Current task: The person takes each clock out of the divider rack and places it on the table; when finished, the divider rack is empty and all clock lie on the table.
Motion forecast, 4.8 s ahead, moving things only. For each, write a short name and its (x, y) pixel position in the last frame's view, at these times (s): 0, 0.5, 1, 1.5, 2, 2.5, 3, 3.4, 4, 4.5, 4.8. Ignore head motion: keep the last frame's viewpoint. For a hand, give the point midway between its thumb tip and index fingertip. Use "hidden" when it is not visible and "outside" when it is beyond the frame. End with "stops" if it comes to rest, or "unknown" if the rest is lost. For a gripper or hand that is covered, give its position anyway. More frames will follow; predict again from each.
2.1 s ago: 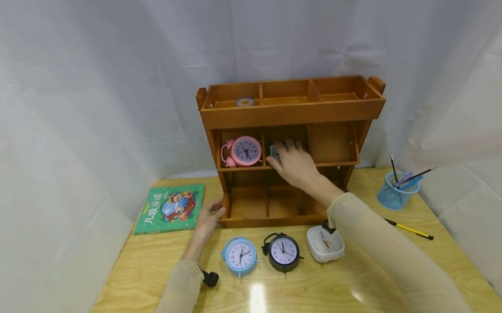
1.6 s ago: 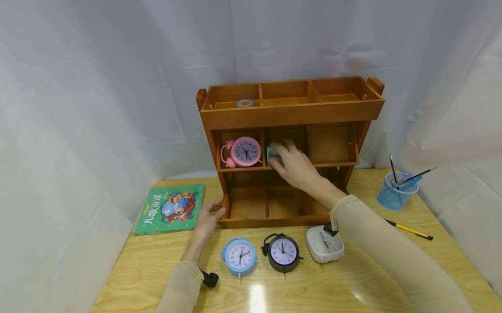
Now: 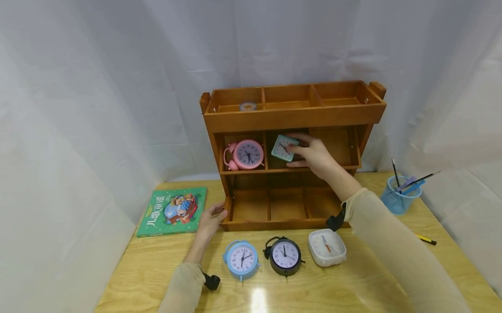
small mint green square clock: (285, 148) (281, 147) (292, 155) (327, 176) (349, 203) (363, 233) (364, 242) (366, 245) stops
right hand: (279, 142) (283, 137) (292, 145) (321, 167) (340, 195) (352, 224) (351, 233) (349, 237) (333, 212) (296, 193) (277, 178)

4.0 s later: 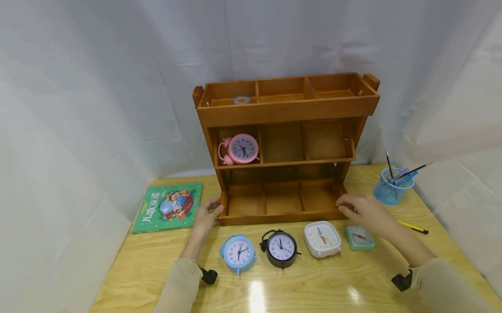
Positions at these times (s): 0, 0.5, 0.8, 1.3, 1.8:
right hand: (328, 206) (292, 187) (272, 172) (244, 165) (231, 159)

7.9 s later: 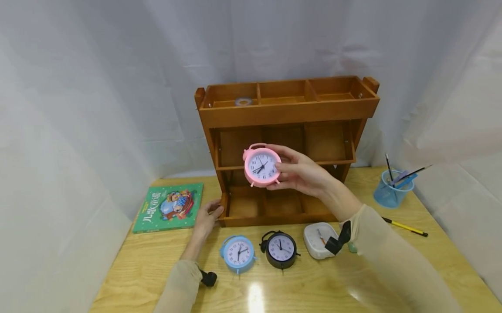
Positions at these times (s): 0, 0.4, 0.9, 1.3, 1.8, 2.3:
pink twin-bell alarm clock: (262, 167) (270, 208) (278, 268) (282, 290) (283, 300) (274, 302)
right hand: (263, 157) (266, 196) (268, 250) (270, 270) (270, 284) (261, 286)

